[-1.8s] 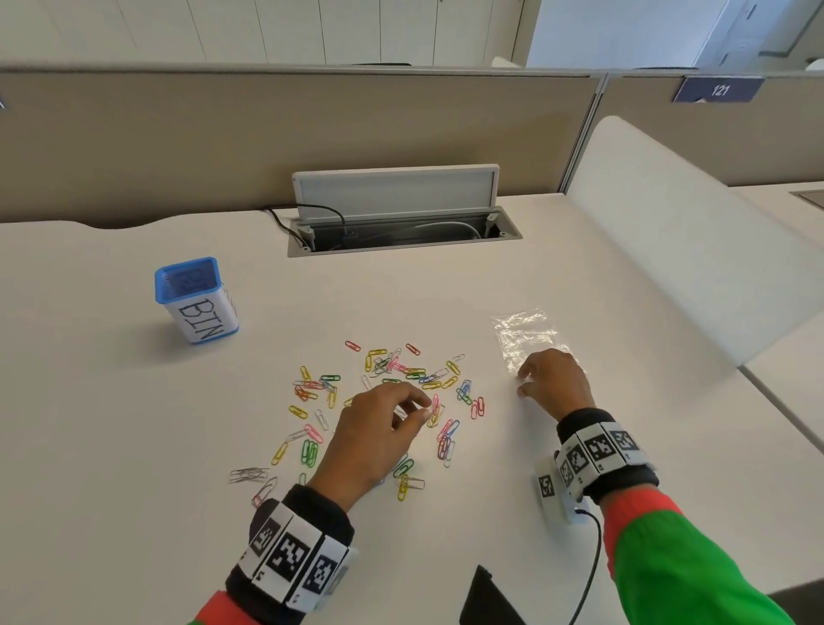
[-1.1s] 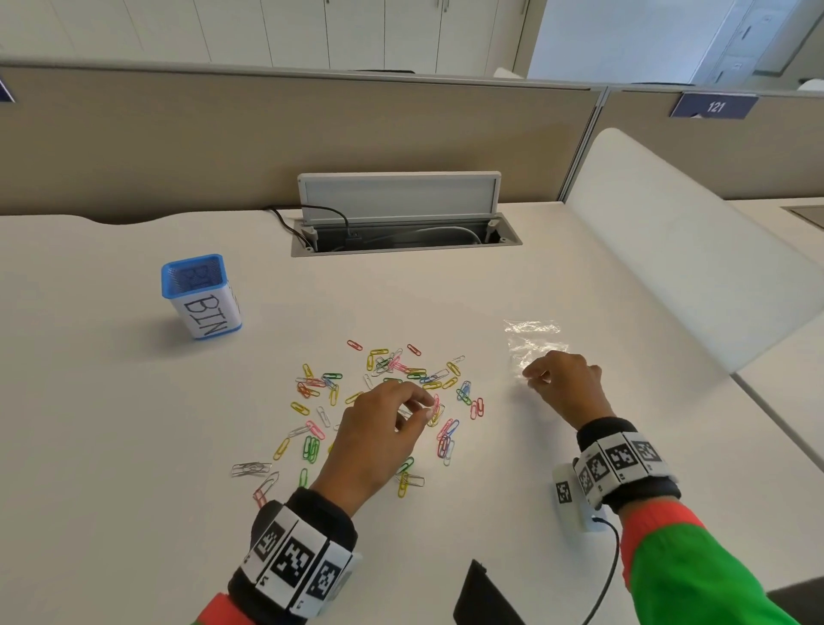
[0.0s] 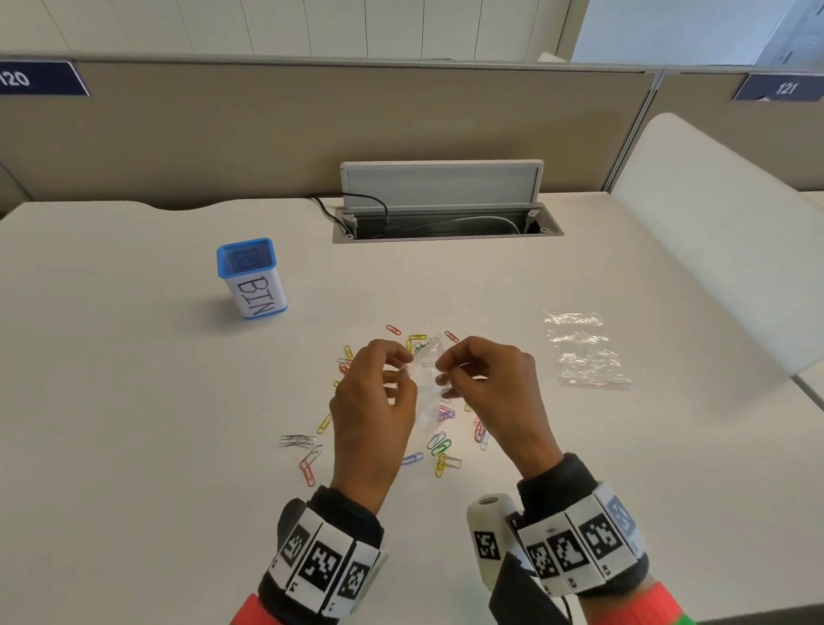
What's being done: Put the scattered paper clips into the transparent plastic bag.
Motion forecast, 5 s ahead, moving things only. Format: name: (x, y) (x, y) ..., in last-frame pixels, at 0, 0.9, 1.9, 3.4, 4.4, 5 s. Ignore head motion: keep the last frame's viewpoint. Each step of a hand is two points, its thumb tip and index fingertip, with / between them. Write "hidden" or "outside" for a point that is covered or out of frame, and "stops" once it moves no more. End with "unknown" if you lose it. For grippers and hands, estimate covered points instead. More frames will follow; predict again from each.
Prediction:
transparent plastic bag: (426, 384) (438, 390) (419, 382) (435, 402) (409, 393) (424, 407)
bunch of pink and blue paper clips: (482, 432) hidden (472, 425) (450, 369) hidden hidden
small bunch of colored paper clips: hidden hidden hidden hidden (440, 426) (469, 395)
left hand: (407, 370)/(409, 359) (426, 407)/(425, 377) (406, 374)/(405, 357) (418, 392)/(417, 367) (396, 374)/(395, 359) (415, 382)/(413, 361)
right hand: (458, 371)/(442, 369) (461, 390)/(440, 386) (472, 424)/(472, 412) (452, 378)/(449, 368) (445, 452)/(430, 423) (478, 408)/(471, 397)

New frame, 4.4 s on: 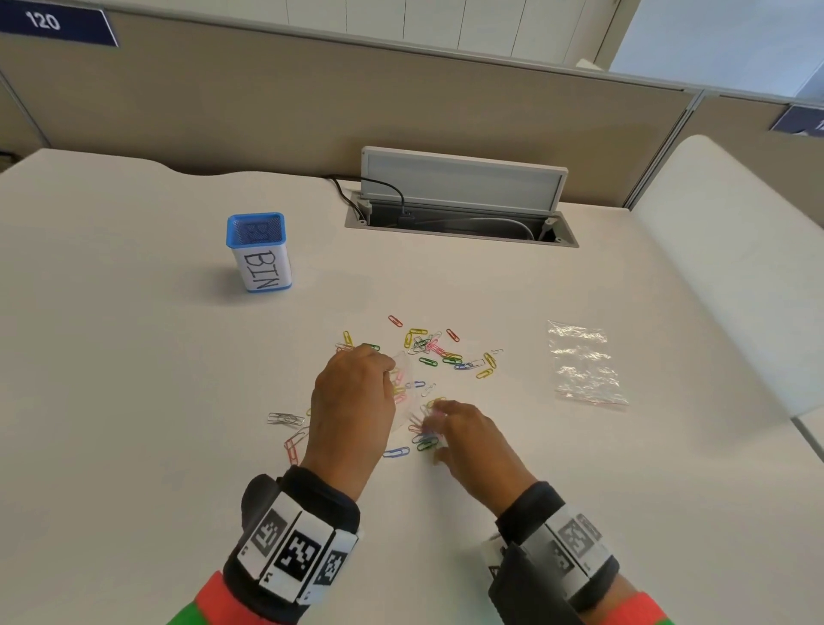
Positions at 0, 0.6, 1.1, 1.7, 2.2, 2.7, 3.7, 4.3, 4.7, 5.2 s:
transparent plastic bag: (403, 385) (417, 401) (416, 427) (396, 396) (391, 398) (401, 401) (407, 415) (393, 405) (396, 410) (402, 406)
small bunch of colored paper clips: (430, 423) (462, 395) (420, 379) hidden hidden hidden hidden hidden hidden hidden
bunch of multicolored paper clips: hidden (439, 443) (439, 443) (439, 443) (426, 428) (437, 429) (409, 367) hidden hidden hidden
bunch of yellow and mixed paper clips: hidden hidden hidden hidden hidden hidden hidden (438, 401) (428, 417) (440, 422)
left hand: (392, 365)/(393, 349) (410, 375)/(410, 354) (416, 380)/(411, 361) (379, 367)/(390, 350) (371, 364)/(380, 339) (393, 369)/(395, 348) (398, 375)/(397, 351) (379, 372)/(386, 349) (382, 376)/(390, 353) (388, 376)/(395, 353)
right hand: (431, 449)/(420, 418) (470, 410)/(465, 398) (422, 394)/(414, 368) (464, 417)/(474, 399) (422, 437)/(427, 418) (445, 435)/(441, 428) (414, 372)/(408, 360) (433, 404)/(441, 366) (436, 434)/(416, 414) (452, 434)/(446, 430)

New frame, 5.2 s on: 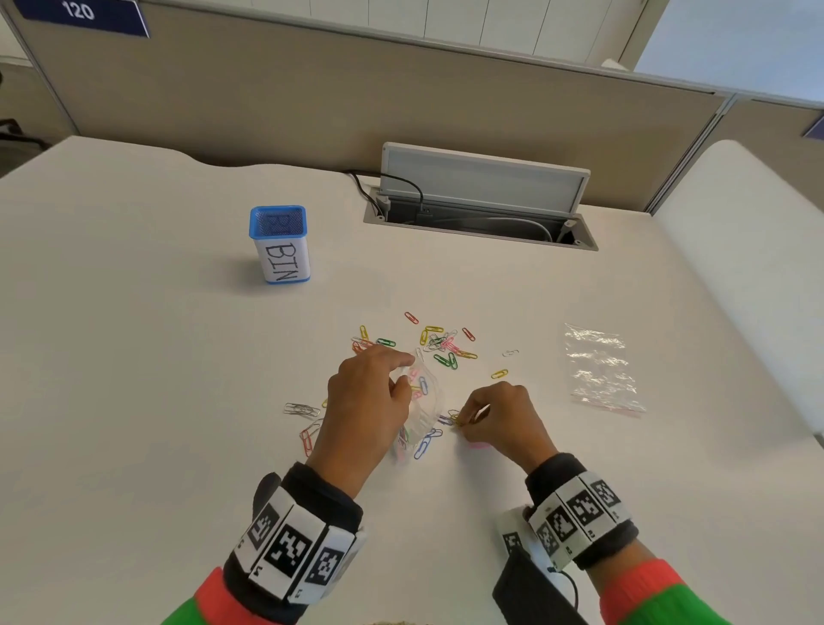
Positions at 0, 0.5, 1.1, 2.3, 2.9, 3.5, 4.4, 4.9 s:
transparent plastic bag: (420, 402) (428, 423) (410, 396) (412, 407) (411, 403) (458, 378) (461, 385) (461, 389)
bunch of yellow and mixed paper clips: (455, 420) (440, 365) hidden hidden hidden hidden hidden hidden
bunch of green and blue paper clips: hidden hidden (441, 425) (437, 349) hidden hidden hidden hidden
bunch of silver and colored paper clips: (303, 411) (303, 411) (303, 411) (303, 411) (303, 411) (345, 405) (394, 397) (394, 404)
left hand: (408, 372)/(414, 349) (423, 378)/(425, 353) (390, 362)/(401, 341) (398, 367)/(403, 344) (395, 370)/(405, 349) (322, 434)/(311, 378) (374, 418)/(402, 378) (397, 394)/(395, 383)
right hand: (467, 432)/(461, 428) (444, 380)/(445, 369) (459, 433)/(476, 407) (442, 368)/(442, 358) (417, 388)/(421, 367) (486, 354)/(480, 357) (485, 361)/(481, 364) (485, 367)/(483, 368)

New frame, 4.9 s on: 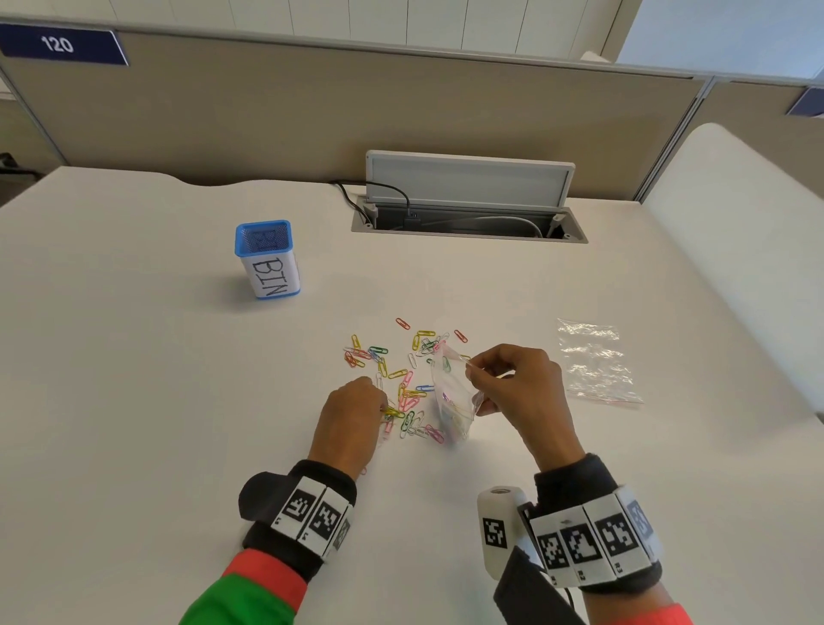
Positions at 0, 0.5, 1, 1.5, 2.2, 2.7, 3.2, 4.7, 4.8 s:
transparent plastic bag: (451, 393) (449, 397) (444, 413) (451, 402) (453, 403) (449, 404) (448, 417) (441, 403) (439, 404)
bunch of silver and colored paper clips: (386, 412) (414, 364) (451, 375) hidden hidden hidden hidden hidden hidden
bunch of green and mixed paper clips: hidden (389, 412) (389, 412) (389, 412) (411, 422) (411, 388) (453, 381) hidden hidden
bunch of red and yellow paper clips: (359, 354) (359, 354) (359, 354) (359, 354) (359, 354) (359, 354) (359, 354) (395, 384) (397, 387)
left hand: (389, 402)/(388, 390) (398, 363)/(398, 347) (444, 374)/(450, 360) (383, 358)/(405, 345) (411, 415)/(416, 404) (418, 386)/(414, 379) (453, 379)/(454, 366) (387, 388)/(392, 386) (388, 388)/(396, 386)
right hand: (473, 369)/(471, 370) (469, 373)/(466, 375) (464, 371)/(460, 376) (475, 370)/(467, 372) (475, 371)/(468, 374) (468, 375)/(464, 377) (459, 376)/(455, 376) stops

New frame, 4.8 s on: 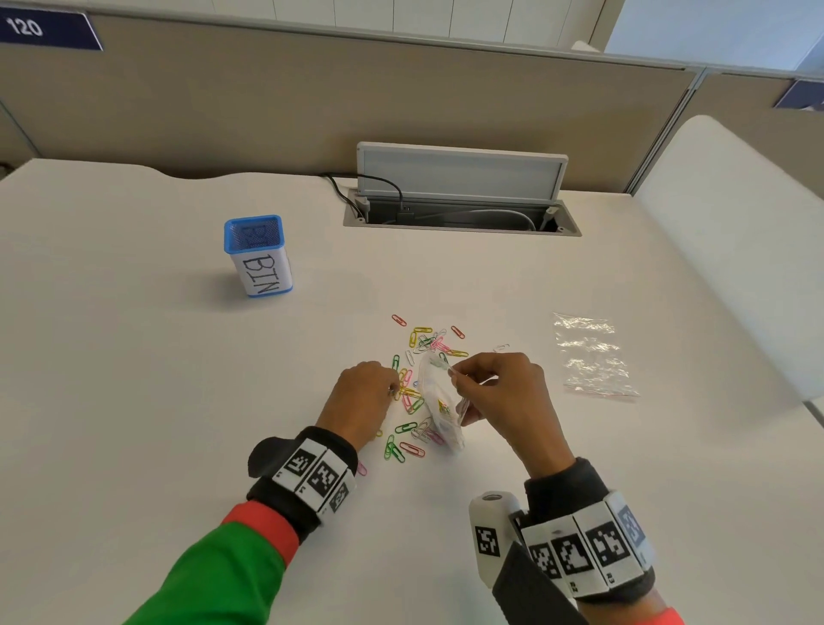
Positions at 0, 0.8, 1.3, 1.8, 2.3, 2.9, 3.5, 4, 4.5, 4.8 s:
transparent plastic bag: (440, 403) (436, 418) (444, 385) (449, 388) (454, 387) (451, 390) (446, 404) (451, 410) (461, 393) (465, 392)
bunch of red and yellow paper clips: (395, 385) (438, 371) hidden hidden hidden hidden hidden hidden hidden hidden
bunch of yellow and green paper clips: hidden hidden (403, 394) (403, 394) (403, 396) (399, 411) (444, 364) (468, 367) hidden hidden
left hand: (387, 388)/(394, 385) (443, 381)/(453, 367) (399, 368)/(407, 347) (380, 460)/(367, 403) (401, 426)/(407, 361) (400, 402)/(406, 401) (443, 359)/(451, 344) (449, 374)/(470, 367) (376, 453)/(378, 395) (397, 416)/(390, 388)
right hand: (458, 375)/(450, 374) (445, 373)/(442, 371) (467, 359)/(461, 359) (472, 363)/(466, 360) (475, 359)/(470, 362) (470, 363)/(466, 361) (461, 369)/(456, 369) (470, 364)/(467, 361) (486, 364)/(477, 363) (490, 365)/(482, 364)

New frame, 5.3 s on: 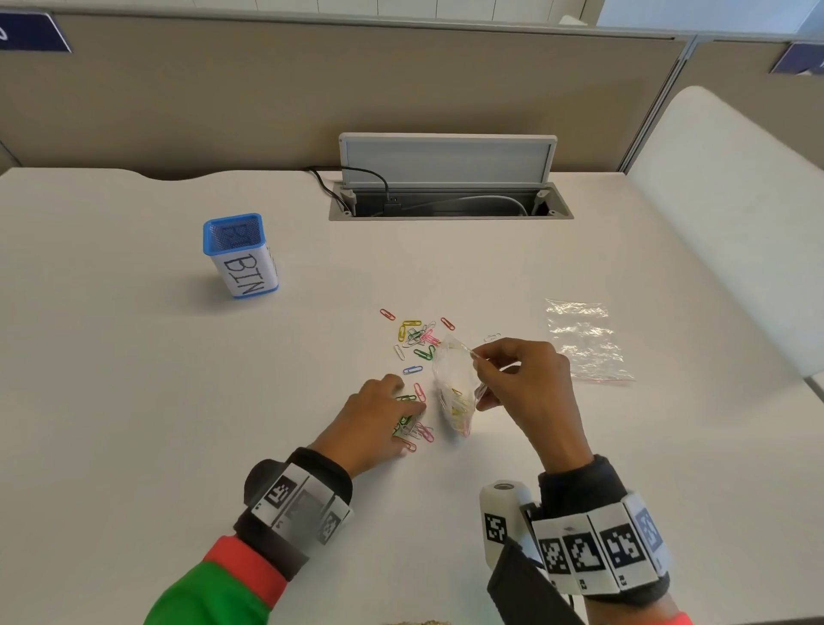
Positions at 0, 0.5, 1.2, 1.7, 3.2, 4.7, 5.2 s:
transparent plastic bag: (455, 387) (452, 391) (456, 396) (460, 412) (349, 403) (370, 401) (381, 400)
bunch of green and red paper clips: (408, 423) (411, 430) (445, 351) hidden hidden hidden hidden
bunch of pink, green and blue paper clips: hidden hidden hidden hidden (420, 358) (408, 393) (430, 425)
left hand: (412, 444)/(425, 401) (411, 413)/(417, 410) (435, 356)/(440, 342) (461, 384)/(473, 373) (329, 359)/(336, 350) (354, 360)/(356, 349) (364, 357)/(367, 347)
right hand: (479, 357)/(473, 355) (477, 362)/(470, 360) (477, 371)/(473, 368) (478, 369)/(473, 366) (401, 434)/(399, 424) (428, 426)/(398, 394) (438, 418)/(428, 418)

